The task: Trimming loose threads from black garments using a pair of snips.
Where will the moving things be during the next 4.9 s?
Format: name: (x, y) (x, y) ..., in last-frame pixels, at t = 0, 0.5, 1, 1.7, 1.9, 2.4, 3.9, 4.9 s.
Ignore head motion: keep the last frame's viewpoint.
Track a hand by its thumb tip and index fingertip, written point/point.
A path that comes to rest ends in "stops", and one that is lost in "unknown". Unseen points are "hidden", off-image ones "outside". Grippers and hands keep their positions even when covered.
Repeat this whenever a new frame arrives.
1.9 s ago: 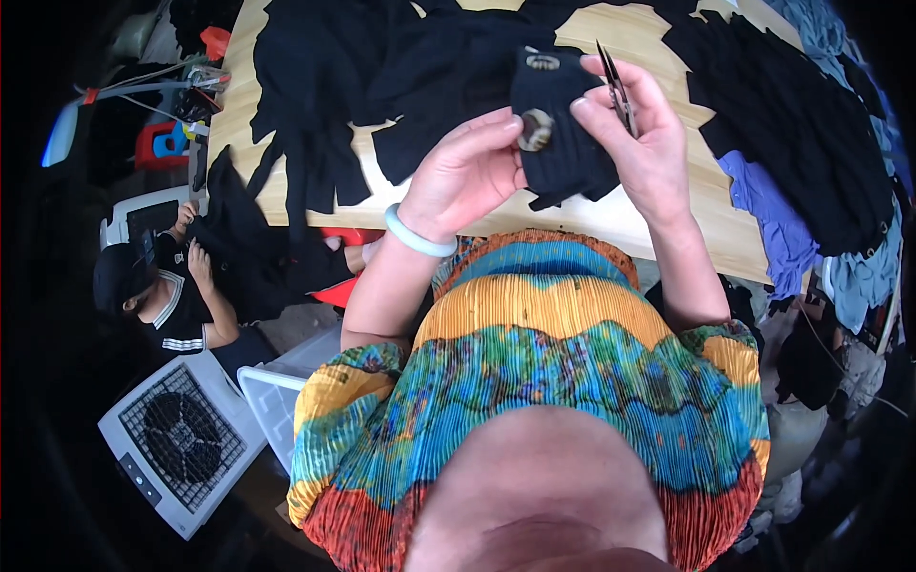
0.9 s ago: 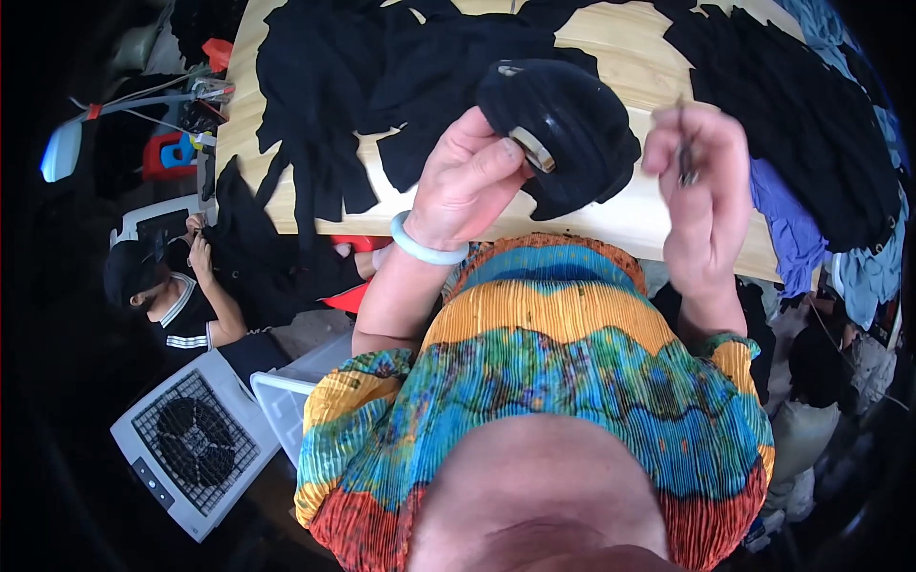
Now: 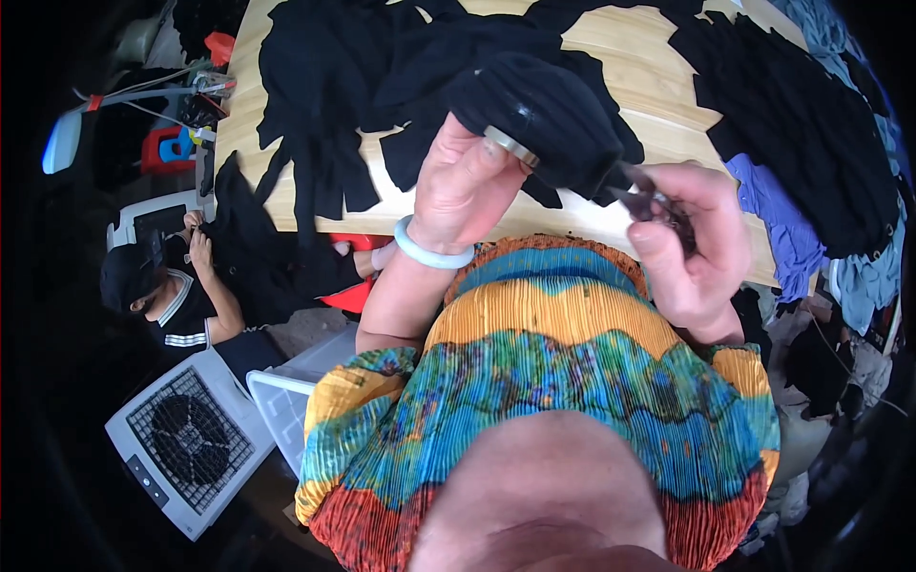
metal thread snips: (651, 204) (612, 183) (610, 179) (666, 133) (666, 150) (621, 83) hidden (486, 59)
black buttoned cardigan: (551, 122) (549, 114) (559, 121) (572, 125) (580, 123) (538, 145) (644, 209) (410, 200)
left hand: (490, 148)/(509, 96) (520, 165)/(524, 123) (538, 169)/(544, 129) (470, 105)/(515, 74) (498, 98)/(525, 83) (634, 258)/(628, 240) (536, 111)/(562, 84) (334, 287)/(334, 261)
right hand: (617, 225)/(643, 175) (595, 199)/(610, 168) (592, 191)/(602, 167) (636, 162)/(660, 112) (624, 158)/(647, 106) (603, 91)/(603, 86) (817, 315)/(810, 267) (483, 75)/(494, 53)

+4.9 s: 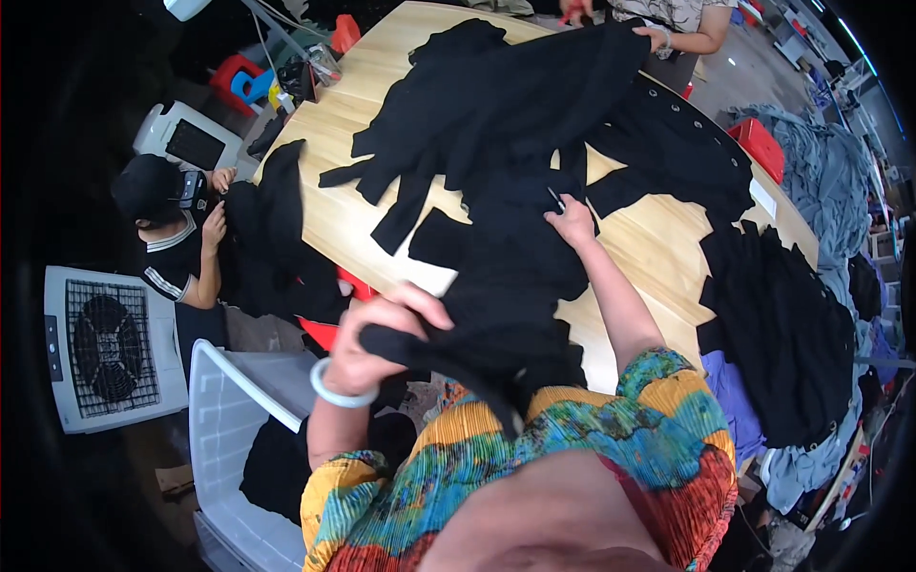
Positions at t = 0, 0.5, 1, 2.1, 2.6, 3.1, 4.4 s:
metal thread snips: (557, 200) (762, 275) (785, 361) hidden (837, 367) (657, 358) (642, 391)
black buttoned cardigan: (494, 322) (470, 154) (459, 82) (475, 168) stops
black buttoned cardigan: (522, 200) (671, 277) (707, 335) (704, 362) (681, 369) (602, 369) (642, 358)
right hand: (548, 214)/(565, 198) (733, 281)/(733, 249) (761, 374)/(769, 343) (831, 386)/(830, 371) (808, 376)/(807, 359) (624, 345)/(641, 312) (632, 398)/(650, 374)

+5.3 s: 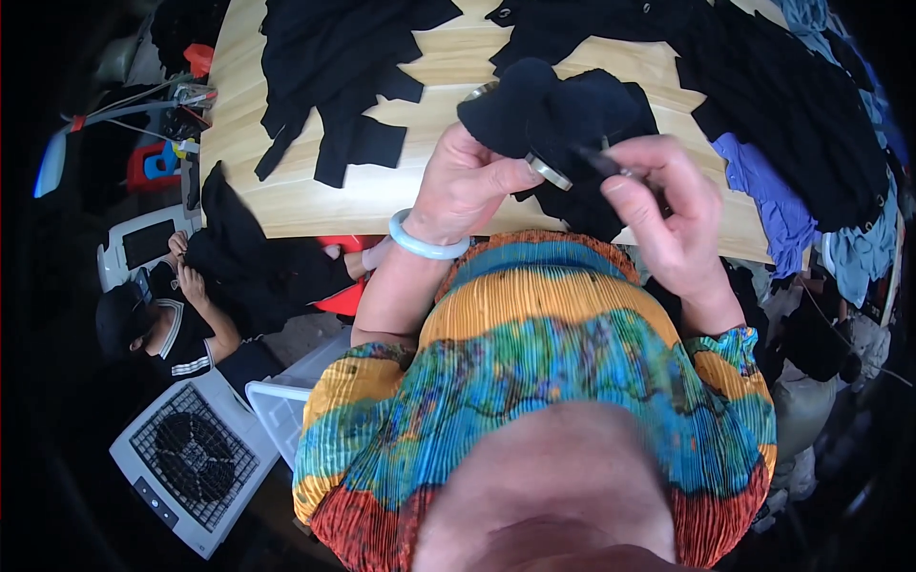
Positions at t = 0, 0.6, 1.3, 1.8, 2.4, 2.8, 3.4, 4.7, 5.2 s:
metal thread snips: (618, 172) (603, 179) (621, 188) (603, 171) (604, 178) (641, 128) (638, 130) (612, 205) (638, 212)
black buttoned cardigan: (565, 126) (557, 132) (579, 135) (579, 129) (581, 134) (576, 154) (586, 150) (583, 138) (578, 137)
left hand: (533, 182)/(535, 94) (533, 183)/(537, 131) (526, 181)/(535, 103) (537, 173)/(544, 100) (532, 170)/(541, 105) (474, 134)/(523, 90) (501, 101)/(549, 95) (542, 173)/(569, 158) (535, 181)/(556, 111)
right hand: (606, 186)/(615, 163) (601, 196)/(608, 168) (613, 198)/(619, 177) (594, 187)/(608, 161) (594, 189)/(607, 164) (635, 145)/(638, 127) (603, 158)/(606, 115) (627, 183)/(614, 169) (621, 228)/(632, 189)

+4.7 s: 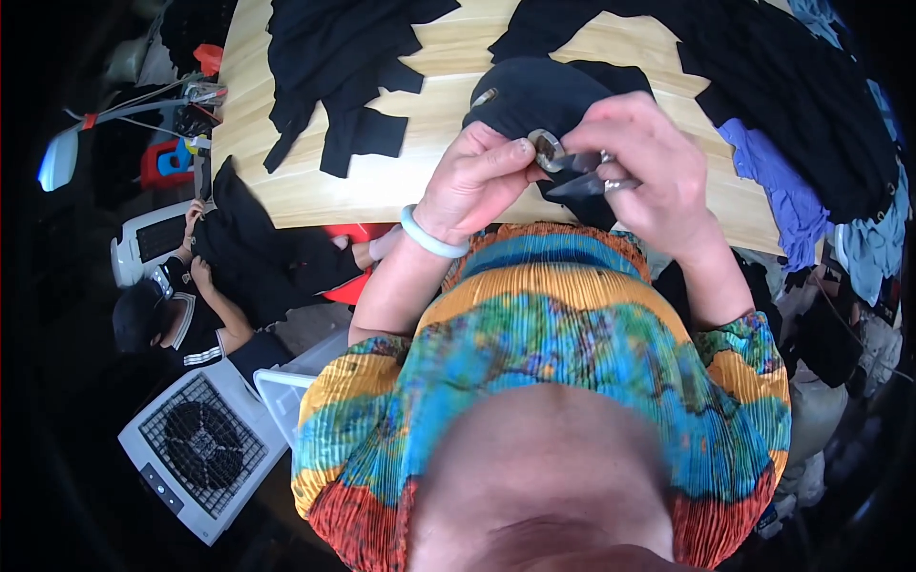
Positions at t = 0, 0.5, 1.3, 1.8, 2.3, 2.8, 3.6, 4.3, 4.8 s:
metal thread snips: (590, 174) (613, 178) (586, 162) (592, 158) (639, 102) (594, 115) (595, 181) (703, 121) (671, 150)
black buttoned cardigan: (555, 107) (544, 104) (531, 104) (538, 102) (545, 115) (554, 119) (550, 104) (571, 128) (557, 124)
left hand: (515, 145)/(543, 129) (501, 149)/(522, 81) (494, 146)/(512, 83) (512, 148)/(520, 87) (512, 163)/(514, 96) (567, 172)/(587, 142) (536, 166)/(550, 132) (549, 150)/(555, 126) (525, 150)/(533, 112)
right hand: (607, 153)/(587, 135) (596, 194)/(606, 155) (575, 179)/(585, 147) (576, 172)/(585, 145) (638, 118)/(629, 101) (593, 126)/(591, 115) (597, 171)/(564, 138) (667, 122)/(658, 120) (619, 153)/(619, 132)

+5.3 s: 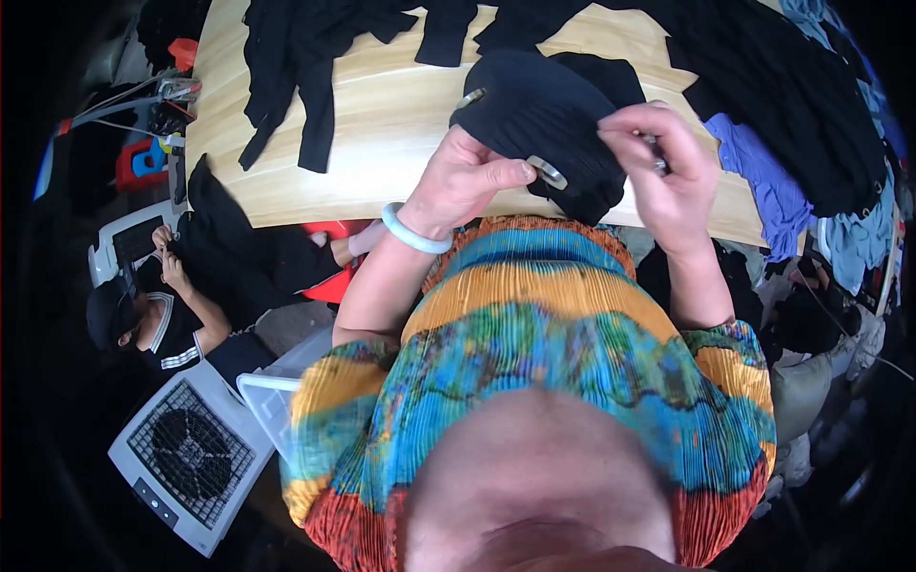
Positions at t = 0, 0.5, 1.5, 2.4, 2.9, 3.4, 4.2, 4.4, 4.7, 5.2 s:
metal thread snips: (654, 150) (682, 172) (639, 115) (703, 120) (586, 132) (622, 144) (601, 157) (603, 165) (624, 179) (639, 188)
black buttoned cardigan: (555, 122) (557, 120) (537, 116) (553, 117) (547, 111) (544, 110) (533, 122) (529, 129) (535, 136) (538, 129)
left hand: (533, 170)/(541, 123) (539, 167)/(546, 118) (573, 186)/(582, 164) (501, 101)/(526, 114) (566, 161)/(573, 147) (543, 155)/(554, 157) (484, 155)/(529, 137) (487, 165)/(532, 142) (506, 176)/(549, 155) (555, 203)/(568, 170)
right hand: (615, 138)/(614, 122) (634, 162)/(635, 143) (606, 129)/(600, 101) (668, 129)/(656, 113) (564, 152)/(565, 122) (583, 161)/(592, 141) (551, 186)/(558, 151) (553, 207)/(555, 165) (569, 220)/(577, 178) (603, 205)/(605, 168)

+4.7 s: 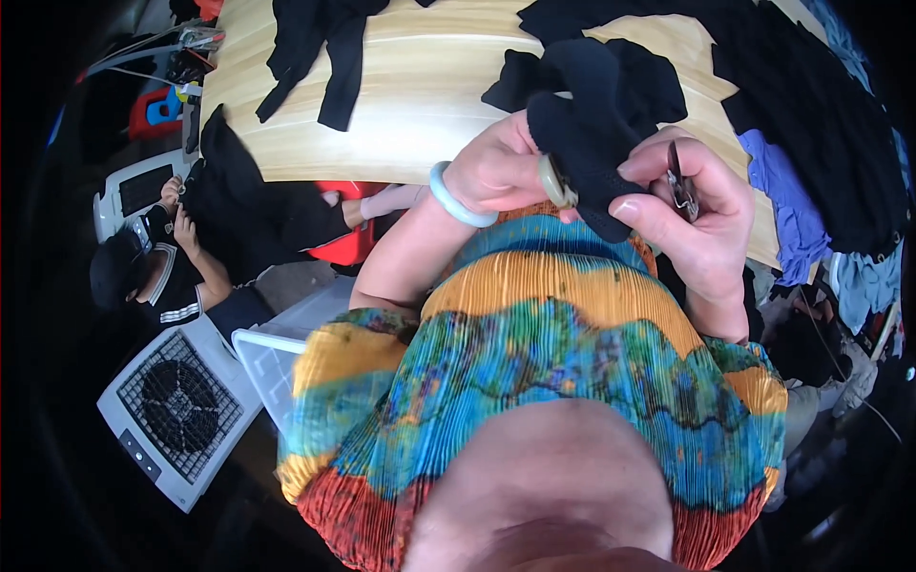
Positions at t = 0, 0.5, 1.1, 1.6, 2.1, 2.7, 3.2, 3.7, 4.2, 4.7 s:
metal thread snips: (680, 183) (688, 194) (751, 213) (760, 244) (773, 250) (854, 242) (829, 216) (645, 131) (857, 204) hidden
black buttoned cardigan: (594, 122) (595, 115) (625, 124) (639, 138) (651, 150) (640, 122) (640, 126) (610, 94) (678, 122) (692, 44)
left hand: (557, 158)/(603, 143) (603, 195)/(621, 162) (562, 80)/(592, 80) (580, 106)/(606, 90) (544, 154)/(636, 86) (605, 138)/(612, 116) (583, 133)/(588, 113) (625, 145)/(635, 117) (584, 104)/(589, 82) (668, 198)/outside
right hand: (616, 214)/(632, 173) (649, 204)/(659, 167) (712, 215)/(720, 190) (723, 246)/(732, 221) (734, 254)/(745, 229) (833, 237)/(834, 217) (813, 207)/(811, 195) (616, 144)/(635, 95) (818, 236)/(812, 120) (647, 125)/(674, 15)

